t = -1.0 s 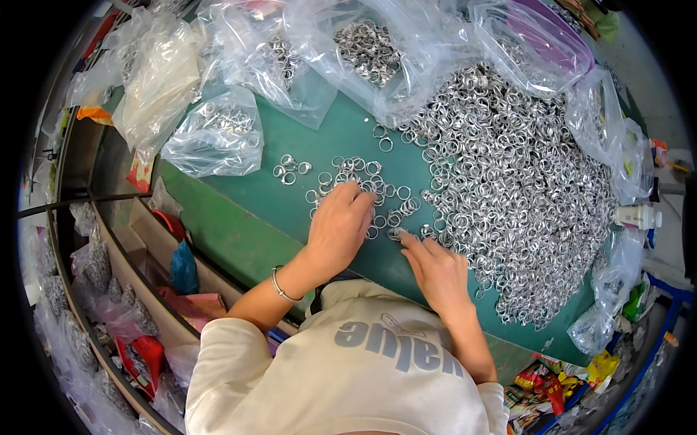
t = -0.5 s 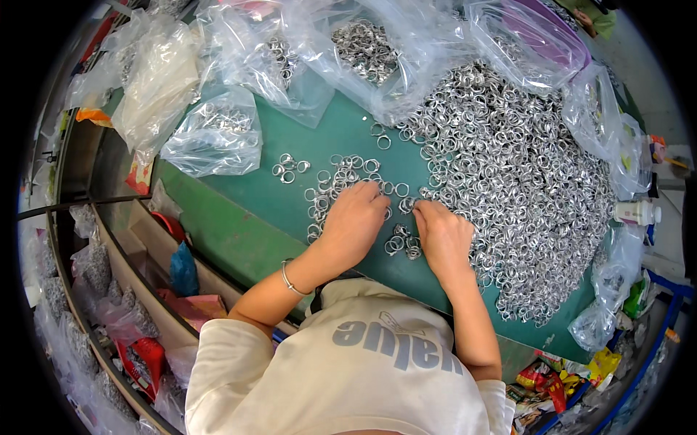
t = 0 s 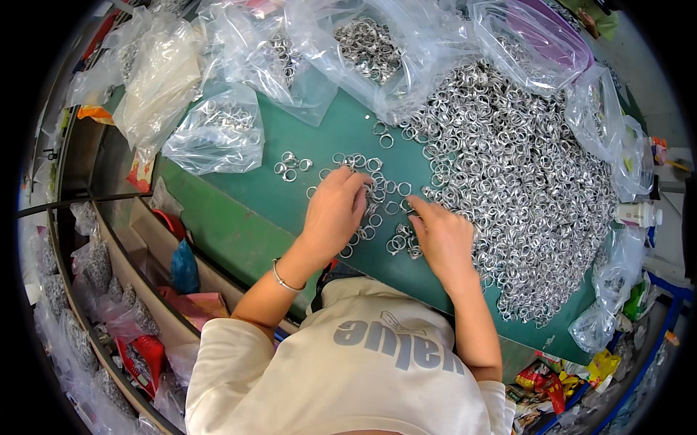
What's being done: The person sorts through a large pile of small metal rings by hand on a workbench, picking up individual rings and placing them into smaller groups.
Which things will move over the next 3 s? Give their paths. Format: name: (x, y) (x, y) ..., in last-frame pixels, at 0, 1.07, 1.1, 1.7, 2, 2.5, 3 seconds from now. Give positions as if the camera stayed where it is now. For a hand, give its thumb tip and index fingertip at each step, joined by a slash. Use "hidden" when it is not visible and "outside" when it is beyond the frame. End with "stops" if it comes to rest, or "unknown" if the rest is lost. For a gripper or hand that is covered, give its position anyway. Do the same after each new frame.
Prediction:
small silver ring: (367, 187) (396, 207) (390, 202) (337, 196) (339, 213) hidden hidden
small bunch of silver rings: hidden hidden hidden hidden hidden (470, 232) (433, 242)
left hand: (362, 191)/(366, 181) (398, 209)/(399, 209) (395, 205)/(398, 207) (332, 183)/(353, 180) (352, 184)/(367, 178) (387, 216)/(393, 203) (374, 209)/(378, 201)
right hand: (414, 218)/(416, 208) (427, 212)/(428, 206) (428, 211)/(431, 204) (438, 225)/(442, 221) (390, 215)/(395, 202) (467, 205)/(471, 220) (429, 250)/(440, 243)

